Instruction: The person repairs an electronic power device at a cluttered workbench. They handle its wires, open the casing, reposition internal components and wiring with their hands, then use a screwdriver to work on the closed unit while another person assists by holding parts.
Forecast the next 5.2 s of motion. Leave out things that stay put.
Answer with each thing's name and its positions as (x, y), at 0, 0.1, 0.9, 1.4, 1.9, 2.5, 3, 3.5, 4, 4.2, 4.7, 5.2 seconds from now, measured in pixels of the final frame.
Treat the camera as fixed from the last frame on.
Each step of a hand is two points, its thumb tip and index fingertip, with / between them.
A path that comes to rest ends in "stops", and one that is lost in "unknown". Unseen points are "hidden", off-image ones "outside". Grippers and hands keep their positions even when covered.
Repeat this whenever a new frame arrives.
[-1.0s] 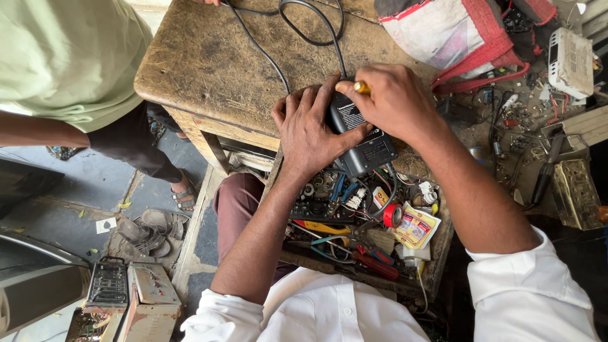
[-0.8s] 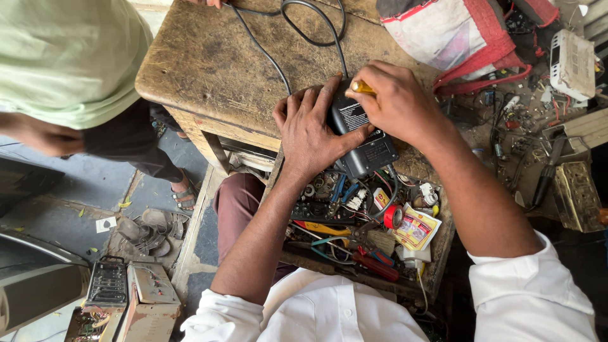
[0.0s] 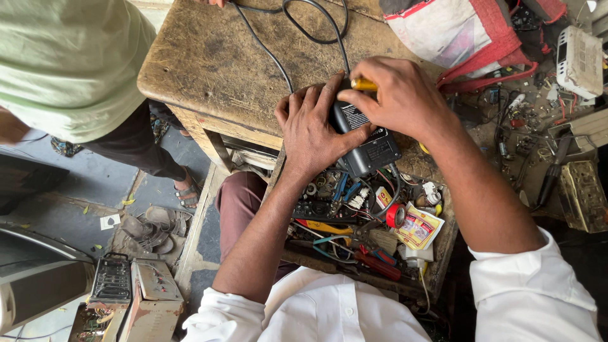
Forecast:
yellow-handled screwdriver: (363, 85) (359, 87) (383, 63) (401, 47) (392, 52) (384, 49) (380, 53) (380, 57) (377, 52) (377, 53) (373, 55) (381, 53)
right hand: (342, 92)/(361, 82) (342, 92)/(358, 79) (365, 71)/(376, 61) (386, 48)/(411, 9) (377, 54)/(400, 18) (372, 53)/(397, 0) (362, 55)/(378, 3) (366, 55)/(373, 7) (365, 53)/(376, 4) (368, 55)/(379, 7) (364, 58)/(372, 12) (370, 59)/(386, 6)

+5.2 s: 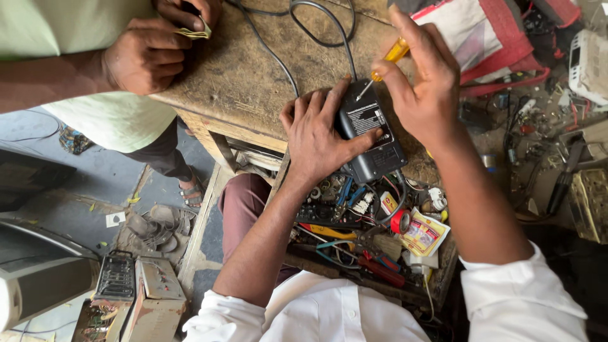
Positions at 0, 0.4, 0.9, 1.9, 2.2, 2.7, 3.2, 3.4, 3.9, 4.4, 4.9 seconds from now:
yellow-handled screwdriver: (389, 60) (381, 68) (379, 68) (377, 65) (376, 64) (379, 65) (387, 73) (382, 72) (377, 66) (387, 72) (381, 74)
right hand: (377, 65)/(395, 14) (361, 71)/(378, 32) (368, 70)/(381, 25) (358, 77)/(375, 39) (367, 69)/(381, 28) (364, 71)/(377, 37) (369, 78)/(379, 37) (363, 78)/(375, 40) (358, 74)/(374, 32) (366, 77)/(387, 34) (364, 78)/(379, 33)

